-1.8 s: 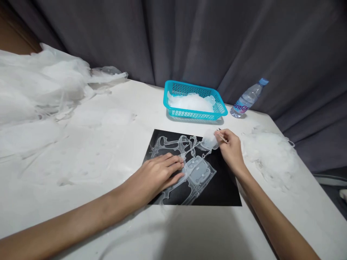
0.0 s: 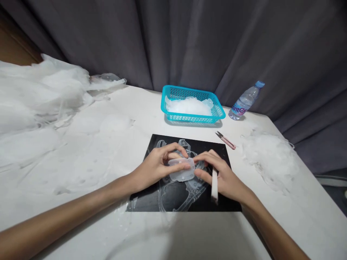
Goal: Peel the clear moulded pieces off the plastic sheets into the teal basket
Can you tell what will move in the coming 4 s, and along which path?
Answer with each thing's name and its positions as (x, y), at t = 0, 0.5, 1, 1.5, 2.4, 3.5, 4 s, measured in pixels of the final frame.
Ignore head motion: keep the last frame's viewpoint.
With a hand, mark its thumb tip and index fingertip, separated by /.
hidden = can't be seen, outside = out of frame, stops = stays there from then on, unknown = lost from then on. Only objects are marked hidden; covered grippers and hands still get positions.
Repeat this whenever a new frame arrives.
white flat tweezers: (215, 184) (214, 184) (204, 158) (202, 181) (202, 186) (205, 186) (205, 189)
clear moulded piece: (182, 169) (181, 169) (181, 166) stops
left hand: (191, 165)/(187, 160) (192, 168)/(187, 169) (186, 163)/(184, 166) (185, 161)/(186, 163) (185, 161)/(186, 163) (187, 167)/(187, 166) (187, 168)/(188, 166)
right hand: (196, 169)/(192, 164) (197, 167)/(194, 171) (206, 155)/(200, 157) (193, 172)/(193, 170) (198, 167)/(196, 164) (194, 169)/(194, 168) (193, 170)/(193, 169)

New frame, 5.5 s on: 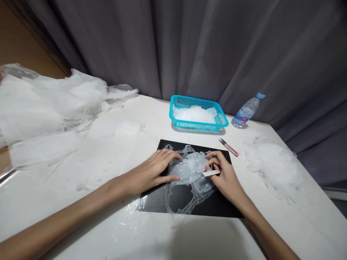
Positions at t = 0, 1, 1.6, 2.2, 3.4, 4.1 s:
white flat tweezers: (210, 173) (225, 181) (205, 196) (203, 189) (220, 198) (210, 198)
clear moulded plastic sheet with cut-outs: (189, 179) (187, 171) (183, 179) (184, 182) (189, 178) (186, 179)
clear moulded piece: (197, 162) (204, 158) (190, 171) (187, 175) (187, 180) (184, 182)
clear moulded piece: (181, 171) (175, 157) (179, 156) stops
left hand: (180, 178)/(184, 163) (173, 161)/(172, 147) (188, 170)/(187, 171) (185, 173)/(192, 169) (187, 180)/(191, 180) (187, 182)/(188, 181)
right hand: (207, 166)/(206, 159) (210, 166)/(209, 166) (194, 183)/(198, 172) (196, 180)/(199, 174) (202, 175)/(200, 176) (195, 180)/(192, 181)

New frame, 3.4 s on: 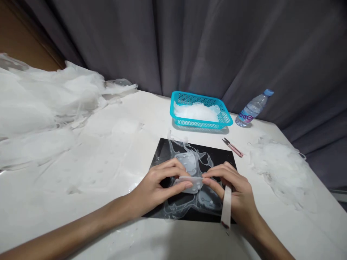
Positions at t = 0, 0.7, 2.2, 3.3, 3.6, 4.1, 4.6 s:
white flat tweezers: (227, 206) (214, 205) (205, 169) (203, 175) (205, 176) (208, 170) (206, 173)
clear moulded plastic sheet with cut-outs: (191, 182) (188, 183) (189, 174) stops
left hand: (190, 185)/(193, 184) (189, 185)/(190, 184) (170, 189)/(177, 172) (171, 186)/(181, 170) (167, 182)/(179, 171) stops
right hand: (206, 179)/(204, 180) (197, 183)/(194, 184) (185, 170)/(184, 166) (186, 173)/(181, 173) (186, 172)/(183, 175) (191, 170)/(188, 173) (188, 172)/(183, 173)

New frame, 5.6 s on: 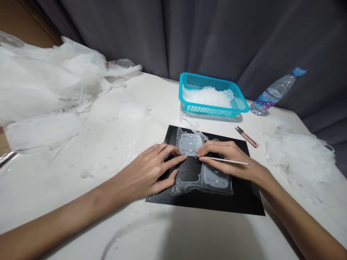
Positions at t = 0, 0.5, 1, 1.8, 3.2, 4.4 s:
white flat tweezers: (225, 160) (221, 160) (221, 164) (219, 168) (208, 187) (219, 168)
clear moulded plastic sheet with cut-outs: (201, 162) (201, 162) (201, 162) (201, 162) (194, 160) (192, 155)
clear moulded piece: (190, 143) (190, 143) (190, 143) (190, 143) (184, 145) (182, 171)
clear moulded piece: (216, 177) (216, 177) (216, 177) (216, 177) hidden (202, 170)
left hand: (175, 169)/(189, 157) (176, 169)/(192, 156) (174, 168)/(193, 157) (173, 169)/(193, 158) (183, 154)/(179, 160) (188, 162)/(180, 162)
right hand: (203, 161)/(199, 161) (200, 160)/(196, 161) (201, 159)/(196, 161) (198, 160)/(194, 160) (187, 161)/(184, 158) (199, 146)/(188, 146)

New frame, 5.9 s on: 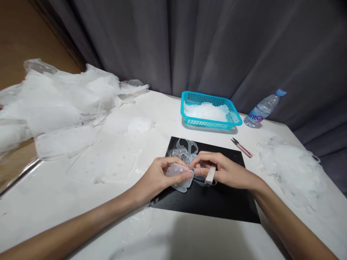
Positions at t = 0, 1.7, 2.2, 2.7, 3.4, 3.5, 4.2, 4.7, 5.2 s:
white flat tweezers: (210, 175) hidden hidden (203, 195) (210, 204) (209, 202) (208, 205) (215, 213) (212, 215)
clear moulded plastic sheet with cut-outs: (192, 159) (305, 152) hidden hidden hidden hidden hidden hidden hidden
clear moulded piece: (179, 177) (181, 177) (182, 176) (184, 174) (192, 180) (188, 179) (189, 179) (193, 186) (190, 184)
left hand: (194, 175)/(188, 174) (186, 160)/(184, 165) (187, 161)/(186, 166) (191, 167)/(188, 166) (196, 182)/(197, 181) (194, 181)/(197, 182) (192, 183)/(195, 177) (194, 185)/(198, 187) (195, 183)/(195, 185)
right hand: (194, 171)/(191, 173) (308, 147)/(318, 155) unknown

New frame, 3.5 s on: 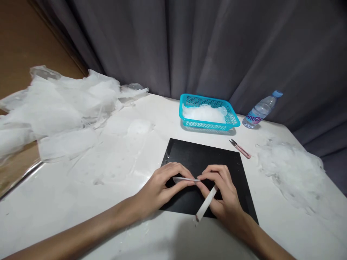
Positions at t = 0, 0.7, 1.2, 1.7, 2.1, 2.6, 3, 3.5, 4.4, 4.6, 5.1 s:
white flat tweezers: (207, 203) (205, 206) (212, 213) (209, 216) (211, 213) (211, 207) (213, 203) (215, 205) (214, 173) (212, 174) (213, 176)
clear moulded piece: (186, 180) (187, 181) (190, 187) (187, 185) (186, 185) (189, 180) (185, 185) (190, 187) hidden hidden hidden
left hand: (192, 183)/(194, 183) (190, 184)/(193, 178) (191, 186)/(196, 188) (192, 185)/(192, 186) (191, 186)/(193, 185) (192, 183)/(192, 184) (189, 185)/(186, 185) (183, 184)/(188, 190) (184, 101)/(179, 103) (161, 119)/(155, 116) (138, 133)/(135, 135)
right hand: (202, 183)/(199, 180) (200, 185)/(198, 187) (203, 185)/(199, 180) (200, 187)/(198, 188) (202, 185)/(199, 185) (197, 191)/(199, 185) (200, 185)/(200, 183) (203, 184)/(202, 185) (212, 160)/(213, 166) (212, 162)/(213, 165) (212, 164)/(212, 166)

